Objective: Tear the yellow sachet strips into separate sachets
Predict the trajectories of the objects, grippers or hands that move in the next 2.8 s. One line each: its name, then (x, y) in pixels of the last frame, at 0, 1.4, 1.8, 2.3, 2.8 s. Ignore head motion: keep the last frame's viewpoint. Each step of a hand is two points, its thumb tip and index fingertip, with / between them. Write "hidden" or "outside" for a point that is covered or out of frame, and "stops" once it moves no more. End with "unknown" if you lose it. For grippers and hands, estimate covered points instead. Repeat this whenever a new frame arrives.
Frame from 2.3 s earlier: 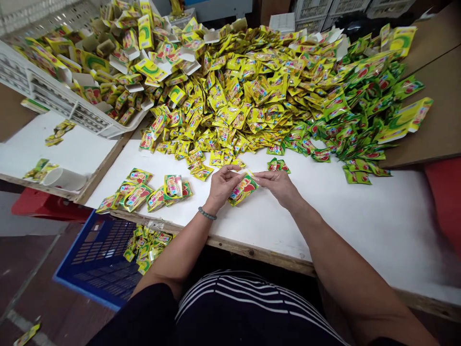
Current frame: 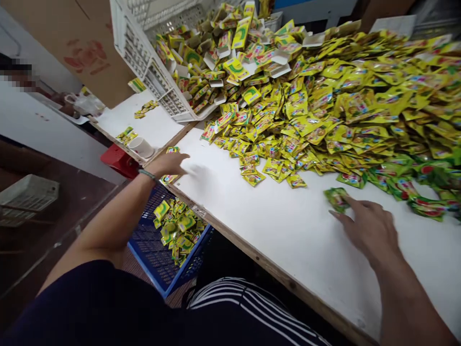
bunch of green sachets: (337, 199) (324, 202) (326, 202) (330, 198) (316, 203)
right hand: (335, 208)/(342, 199) (316, 192)/(320, 200) (336, 187)/(335, 194) (319, 195)/(333, 195) (307, 201)/(312, 190)

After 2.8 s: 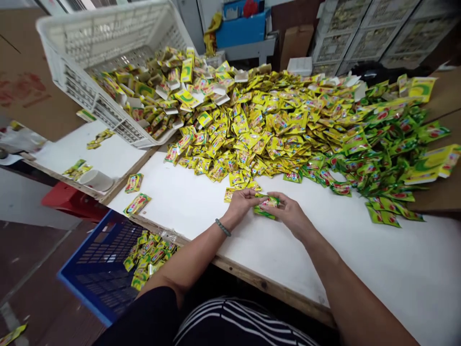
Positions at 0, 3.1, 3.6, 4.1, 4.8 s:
bunch of green sachets: (267, 206) hidden hidden (274, 206) (277, 200)
left hand: (269, 200)/(259, 199) (170, 103)/(163, 107) unknown

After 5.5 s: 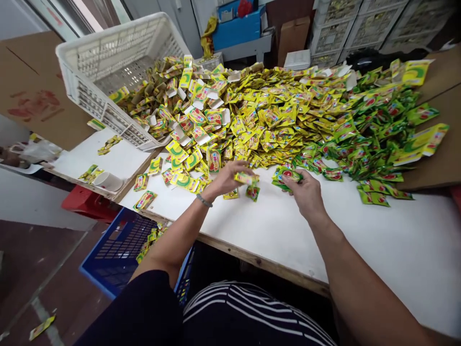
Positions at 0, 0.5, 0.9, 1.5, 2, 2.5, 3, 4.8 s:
small yellow-green carton: (246, 178) (267, 216) (256, 196) (256, 200) (256, 198) (253, 197) (255, 200) hidden
small yellow-green carton: (214, 161) (214, 161) (214, 161) (214, 161) (214, 161) (214, 161) (214, 161) (227, 180)
bunch of green sachets: (286, 178) (278, 187) (279, 189) (269, 186) hidden hidden hidden hidden
left hand: (244, 181)/(251, 171) (273, 217)/(260, 207) (260, 192)/(253, 190) (265, 197)/(262, 191) (263, 193)/(258, 187) (262, 192)/(257, 182) (260, 190)/(252, 183) (164, 186)/(158, 181)
right hand: (280, 175)/(285, 172) (274, 183)/(277, 184) (275, 186)/(276, 186) (268, 184)/(272, 186) (262, 185)/(260, 192) (263, 188)/(262, 182) (263, 187)/(262, 188) (229, 184)/(227, 177)

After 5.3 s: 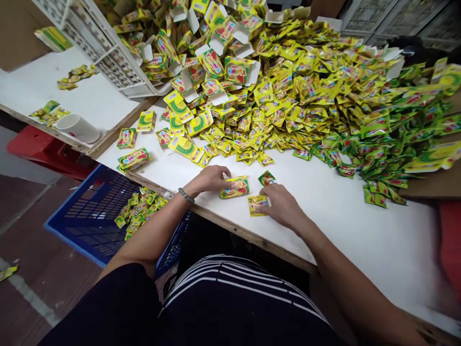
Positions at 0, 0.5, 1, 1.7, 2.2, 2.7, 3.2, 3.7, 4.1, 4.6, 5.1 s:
small yellow-green carton: (235, 187) (250, 184) (254, 183) (259, 186) (246, 172) (248, 181) (253, 186) (252, 183) (260, 181) (271, 177) (267, 178)
yellow sachet: (258, 205) (268, 181) (271, 185) (273, 186) (259, 163) (262, 174) hidden hidden hidden hidden hidden
green sachet: (267, 179) (267, 179) (267, 179) (267, 179) (267, 179) (283, 175) (271, 174) (272, 171) (276, 173) (279, 166) hidden
left hand: (235, 189)/(231, 181) (252, 185)/(247, 178) (257, 182)/(251, 177) (264, 183)/(256, 183) (253, 170)/(246, 164) (254, 179)/(248, 172) (261, 183)/(259, 177) (260, 182)/(260, 174) (269, 180)/(268, 172) (279, 174)/(273, 166) (278, 177)/(271, 170)
right hand: (256, 204)/(261, 197) (266, 177)/(265, 178) (275, 182)/(272, 186) (275, 182)/(267, 180) (274, 174)/(278, 172) (277, 171)/(280, 170) (264, 170)/(273, 169) (266, 170)/(273, 168) (270, 177)/(270, 173) (283, 166)/(281, 170) (273, 170)/(274, 160)

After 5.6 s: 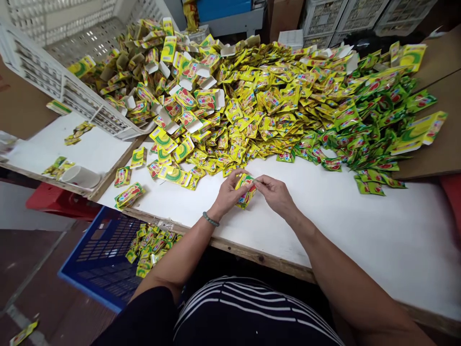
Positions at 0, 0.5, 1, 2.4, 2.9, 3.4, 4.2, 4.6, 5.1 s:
small yellow-green carton: (245, 190) (246, 196) (249, 197) (249, 201) (245, 202) (244, 200) (259, 212) (252, 218) (251, 220)
left hand: (255, 186)/(247, 175) (257, 188)/(242, 177) (258, 192)/(249, 178) (257, 193)/(252, 185) (252, 187)/(249, 178) (253, 186)/(250, 184) (271, 210)/(255, 198) (247, 215)/(247, 208) (246, 216)/(246, 209)
right hand: (252, 181)/(252, 185) (252, 183)/(252, 184) (256, 185)/(255, 184) (257, 187)/(254, 188) (251, 188)/(246, 188) (307, 150)/(308, 142) (265, 196)/(259, 196) (258, 211)/(245, 215) (260, 212)/(252, 206)

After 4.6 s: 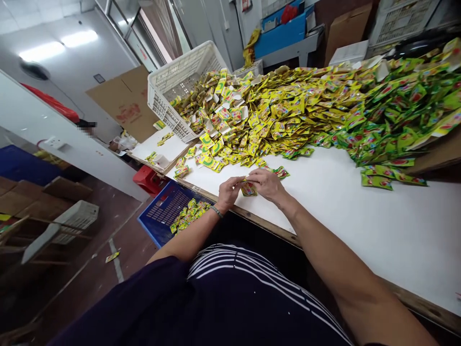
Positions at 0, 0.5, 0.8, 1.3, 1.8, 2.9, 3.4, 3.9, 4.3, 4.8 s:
small yellow-green carton: (249, 187) (248, 189) (202, 175) (192, 172) (183, 169) stops
small yellow-green carton: (209, 162) (209, 162) (209, 162) (209, 162) (234, 181) (244, 171) stops
green sachet: (281, 173) (281, 173) (281, 173) (281, 173) (281, 173) (281, 174) (282, 159) (278, 165) (275, 167) (273, 165)
left hand: (244, 183)/(246, 179) (243, 183)/(245, 180) (197, 166)/(197, 168) (201, 161)/(197, 158) (227, 171)/(223, 166) (257, 158)/(260, 158) (270, 158)/(267, 155) (271, 161)/(265, 162) (270, 168)/(267, 166) (270, 165)/(268, 164)
right hand: (251, 180)/(242, 182) (251, 180)/(248, 178) (265, 178)/(263, 176) (260, 183)/(262, 181) (266, 176)/(265, 176) (282, 174)/(281, 175) (278, 157)/(282, 161) (276, 164)/(279, 164) (272, 163)/(277, 166) (270, 160)/(278, 160)

